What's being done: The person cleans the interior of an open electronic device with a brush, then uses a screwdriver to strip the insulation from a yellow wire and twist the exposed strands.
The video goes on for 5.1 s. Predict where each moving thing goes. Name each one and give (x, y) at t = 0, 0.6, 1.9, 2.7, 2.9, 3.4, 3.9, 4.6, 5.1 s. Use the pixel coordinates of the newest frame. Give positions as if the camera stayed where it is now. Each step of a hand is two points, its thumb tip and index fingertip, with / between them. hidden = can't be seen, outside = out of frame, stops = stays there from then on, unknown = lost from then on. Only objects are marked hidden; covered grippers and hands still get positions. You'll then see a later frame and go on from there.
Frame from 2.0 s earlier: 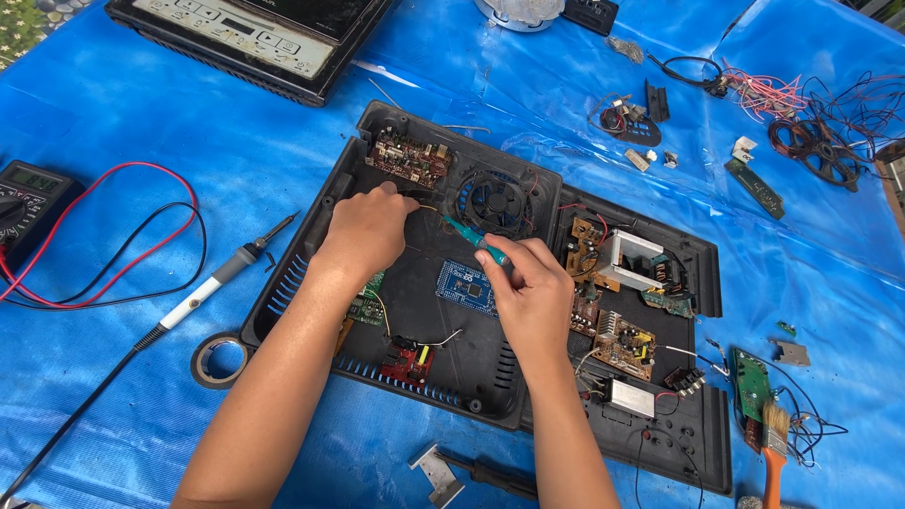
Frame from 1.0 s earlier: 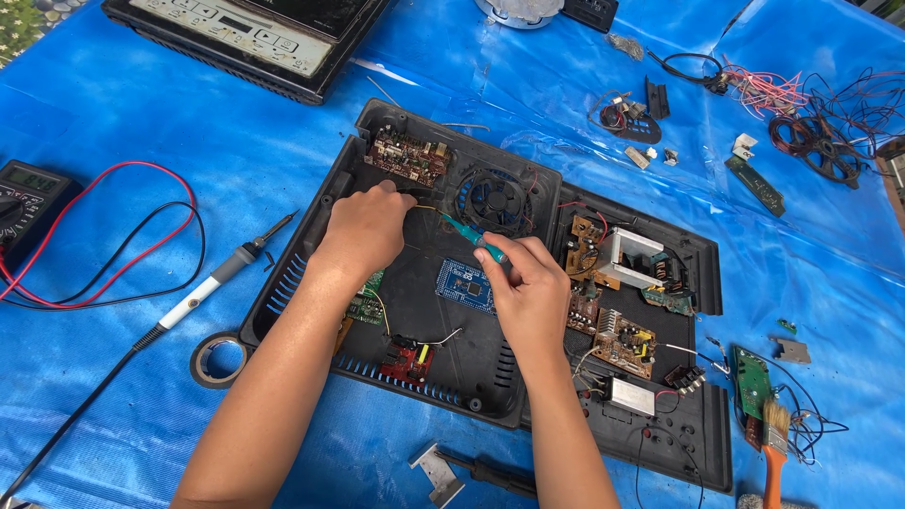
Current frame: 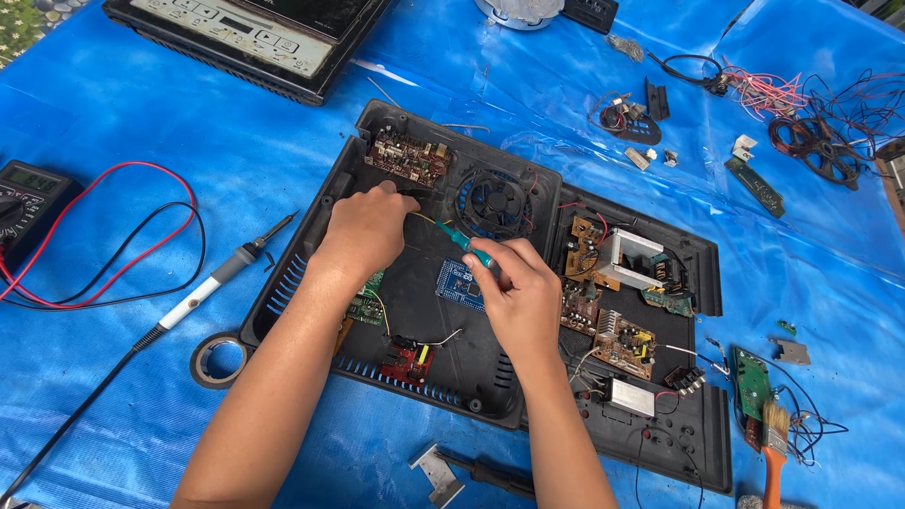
teal-handled screwdriver: (460, 239) (470, 240) (482, 236) (488, 237) (493, 234) (495, 232) (495, 232) (566, 291) (578, 314)
short yellow wire: (423, 216) (423, 224) (430, 205) (419, 211) (425, 212) (429, 210) (449, 202) (501, 180) (531, 207)
left hand: (389, 216)/(410, 209) (390, 219)/(405, 219) (391, 217)/(408, 207) (376, 207)/(392, 201) (384, 210)/(401, 222) (389, 214)/(404, 213) (398, 206)/(407, 200) (500, 226)/(501, 175) (531, 259)/(537, 184)
right hand: (471, 257)/(472, 242) (484, 252)/(485, 239) (498, 248)/(500, 236) (502, 247)/(504, 234) (508, 245)/(510, 232) (509, 244)/(513, 231) (510, 244)/(513, 232) (509, 274)/(531, 255) (537, 275)/(536, 276)

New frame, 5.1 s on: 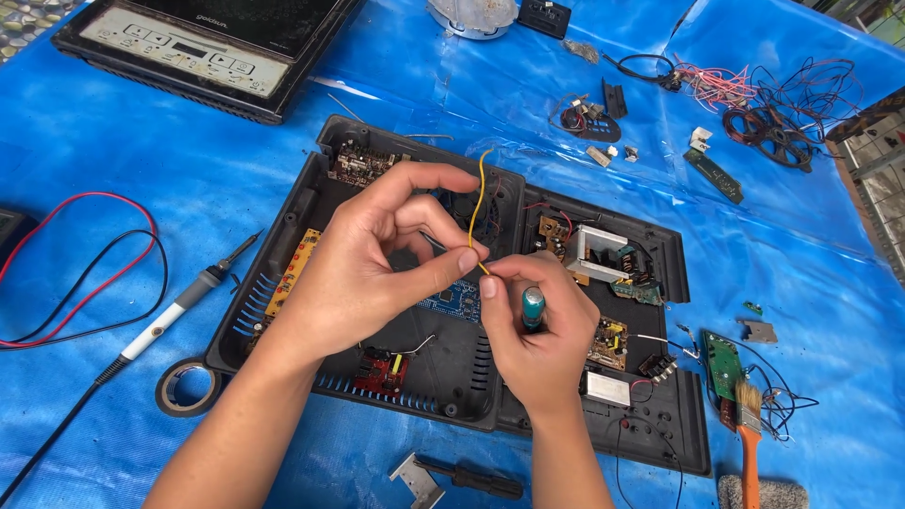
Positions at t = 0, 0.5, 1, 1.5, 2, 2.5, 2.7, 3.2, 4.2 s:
teal-handled screwdriver: (532, 310) (537, 311) (525, 317) (495, 338) (531, 336) (570, 333) (596, 344) (575, 352) (561, 380)
short yellow wire: (477, 209) (504, 233) (514, 265) (508, 278) (521, 269) (500, 252) (489, 249) (498, 264) (505, 264)
left hand: (478, 259)/(477, 187) (480, 275)/(497, 185) (463, 298)/(507, 219) (457, 302)/(506, 239) (480, 308)/(517, 249) (486, 301)/(494, 239) (481, 307)/(483, 240) (489, 320)/(492, 261) (497, 326)/(496, 260)
right hand: (490, 275)/(490, 276) (496, 284)/(488, 284) (473, 295)/(473, 302) (478, 311)/(476, 326) (510, 307)/(509, 325) (548, 302)/(546, 319) (559, 317)/(539, 305) (525, 315)/(513, 309) (523, 323)/(524, 313)

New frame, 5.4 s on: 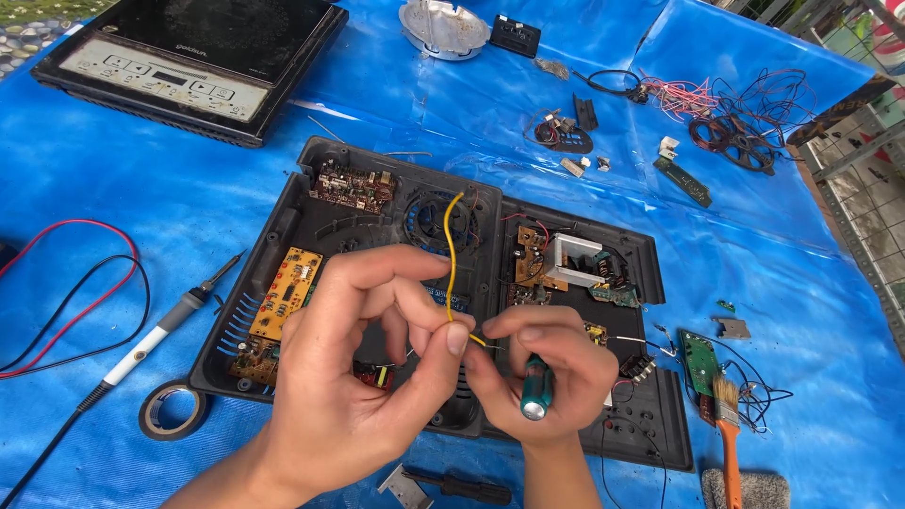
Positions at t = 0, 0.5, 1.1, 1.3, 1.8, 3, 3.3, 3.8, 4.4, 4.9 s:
teal-handled screwdriver: (536, 387) (545, 411) (554, 357) (550, 388) (541, 392) (554, 353) (547, 352) (537, 372) (552, 360) (540, 380)
short yellow wire: (452, 271) (468, 277) (488, 290) (465, 272) (470, 271) (515, 307) (470, 298) (450, 269) (493, 294) (494, 285)
left hand: (462, 329)/(438, 269) (475, 336)/(454, 275) (473, 341)/(464, 287) (464, 330)/(449, 278) (467, 329)/(455, 277) (474, 344)/(487, 311) (462, 341)/(451, 296) (445, 312)/(437, 269) (471, 338)/(475, 296) (454, 338)/(472, 292)
right hand: (473, 352)/(531, 340) (493, 353)/(513, 347) (495, 351)/(490, 352) (486, 349)/(525, 326) (500, 335)/(500, 328) (492, 349)/(493, 341) (492, 345)/(482, 348) (480, 332)/(477, 315) (497, 331)/(488, 325) (479, 343)/(479, 344)

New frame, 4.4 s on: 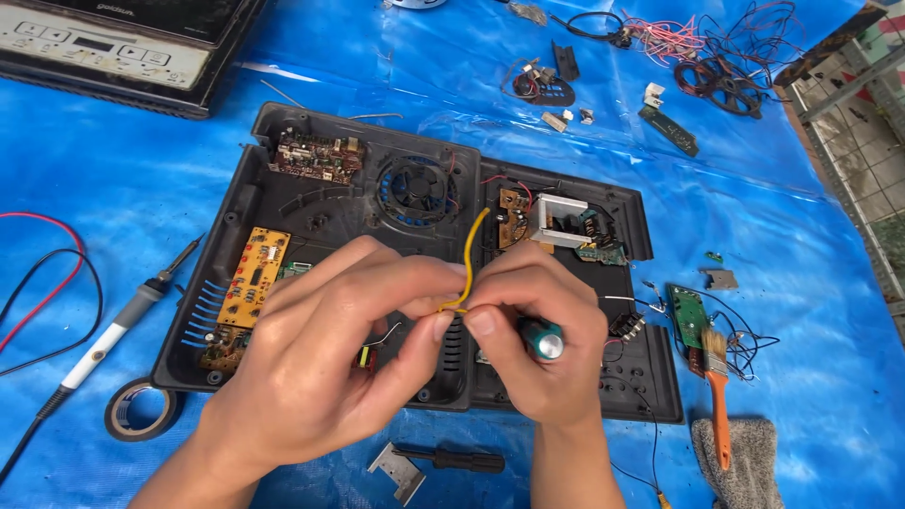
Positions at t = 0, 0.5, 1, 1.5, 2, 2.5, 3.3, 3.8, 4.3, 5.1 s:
teal-handled screwdriver: (537, 336) (525, 359) (618, 320) (673, 348) (727, 462) (649, 414) (576, 433) (575, 437) (571, 441) (563, 434)
short yellow wire: (468, 269) (467, 259) (456, 325) (473, 359) (443, 352) (438, 360) (448, 346) (443, 338) (453, 360) (435, 368)
left hand: (444, 322)/(445, 274) (423, 324)/(439, 270) (413, 344)/(434, 336) (433, 376)/(427, 387) (428, 385)/(409, 389) (430, 392)/(417, 399) (440, 374)/(431, 382) (439, 366)/(430, 379) (439, 383)/(437, 391) (426, 392)/(425, 396)
right hand: (476, 309)/(466, 302) (456, 324)/(457, 323) (564, 264)/(564, 258) (662, 273)/(634, 310) (720, 384)/(672, 396) (631, 350)/(608, 373) (562, 384)/(550, 407) (559, 384)/(548, 407) (555, 389)/(546, 411) (542, 385)/(537, 409)

